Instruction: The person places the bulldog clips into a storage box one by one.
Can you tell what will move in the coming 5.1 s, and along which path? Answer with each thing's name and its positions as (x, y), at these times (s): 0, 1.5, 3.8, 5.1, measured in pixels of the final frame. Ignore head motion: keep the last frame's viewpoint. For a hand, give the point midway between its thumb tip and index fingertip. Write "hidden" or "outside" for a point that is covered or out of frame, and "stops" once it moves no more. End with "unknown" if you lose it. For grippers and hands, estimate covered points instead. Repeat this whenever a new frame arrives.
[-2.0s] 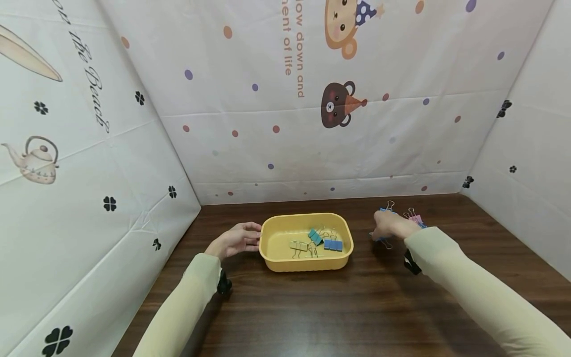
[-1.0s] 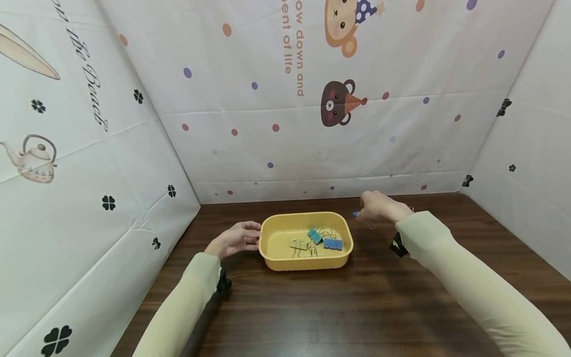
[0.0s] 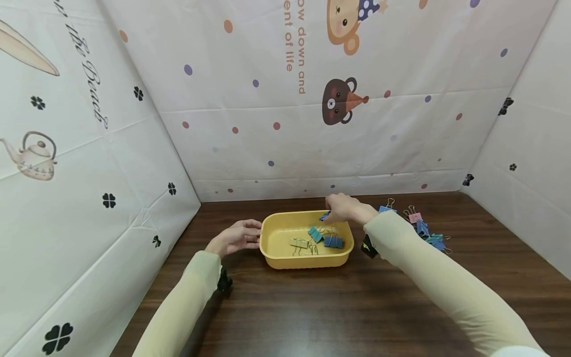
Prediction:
blue bulldog clip: (325, 217) (309, 237) stops
blue bulldog clip: (423, 229) (423, 229) hidden (414, 218)
right hand: (327, 217) (330, 213) (426, 228) (414, 221)

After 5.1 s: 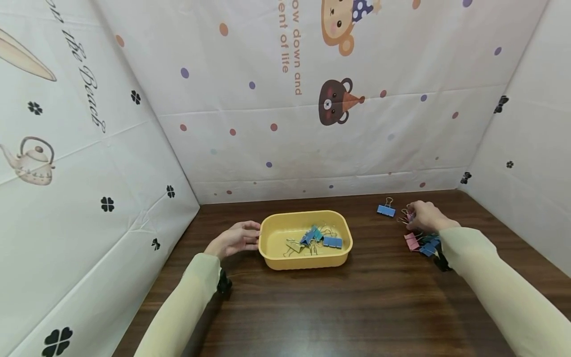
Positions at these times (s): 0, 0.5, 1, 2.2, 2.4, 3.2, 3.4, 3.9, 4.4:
blue bulldog clip: (411, 217) (398, 211) (381, 209) (352, 206) (346, 208) (333, 217) (333, 218) (330, 223) (327, 248)
right hand: (412, 220) (397, 215) (384, 210) (348, 209) (342, 211) (328, 222) (327, 224) (325, 226) (339, 210)

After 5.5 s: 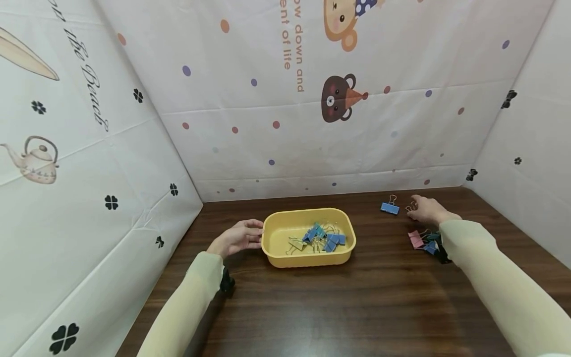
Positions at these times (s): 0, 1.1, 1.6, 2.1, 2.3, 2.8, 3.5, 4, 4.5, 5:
pink bulldog clip: hidden (413, 218) (411, 215) (409, 213) (408, 212) (398, 204) (377, 202) (360, 200) (344, 203) (333, 210)

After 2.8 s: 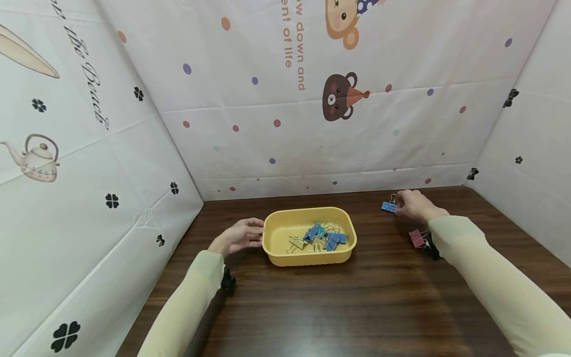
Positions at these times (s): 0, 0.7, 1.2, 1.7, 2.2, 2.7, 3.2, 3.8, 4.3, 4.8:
pink bulldog clip: (399, 203) (378, 201) (361, 199) (345, 202) (334, 209) (325, 236) stops
right hand: (401, 209) (380, 203) (363, 199) (346, 201) (333, 209) (329, 211) (367, 192) (397, 199) stops

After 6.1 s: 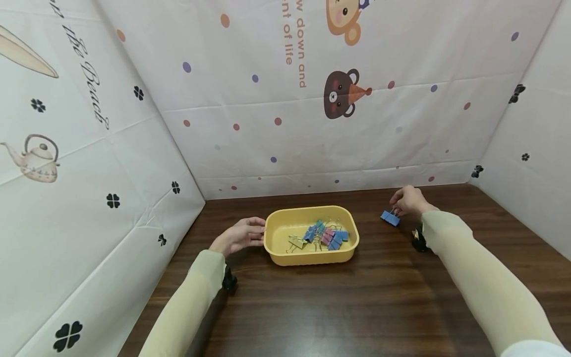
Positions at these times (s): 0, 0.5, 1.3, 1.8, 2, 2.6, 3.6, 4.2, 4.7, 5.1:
blue bulldog clip: (390, 218) (386, 214) (367, 204) (353, 203) (349, 203) (332, 207) (309, 216) (297, 232) stops
right hand: (399, 205) (394, 201) (374, 191) (359, 189) (354, 189) (335, 193) (310, 201) (308, 203) (343, 193) (380, 195)

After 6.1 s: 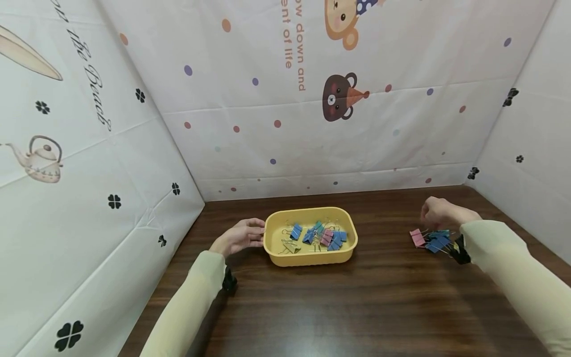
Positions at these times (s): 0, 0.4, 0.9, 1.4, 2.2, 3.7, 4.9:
pink bulldog clip: (417, 238) (417, 238) (413, 235) (412, 235) (402, 231) (371, 216) (337, 214)
right hand: (433, 224) (429, 230) (425, 222) (421, 223) (409, 217) (377, 202) (341, 199)

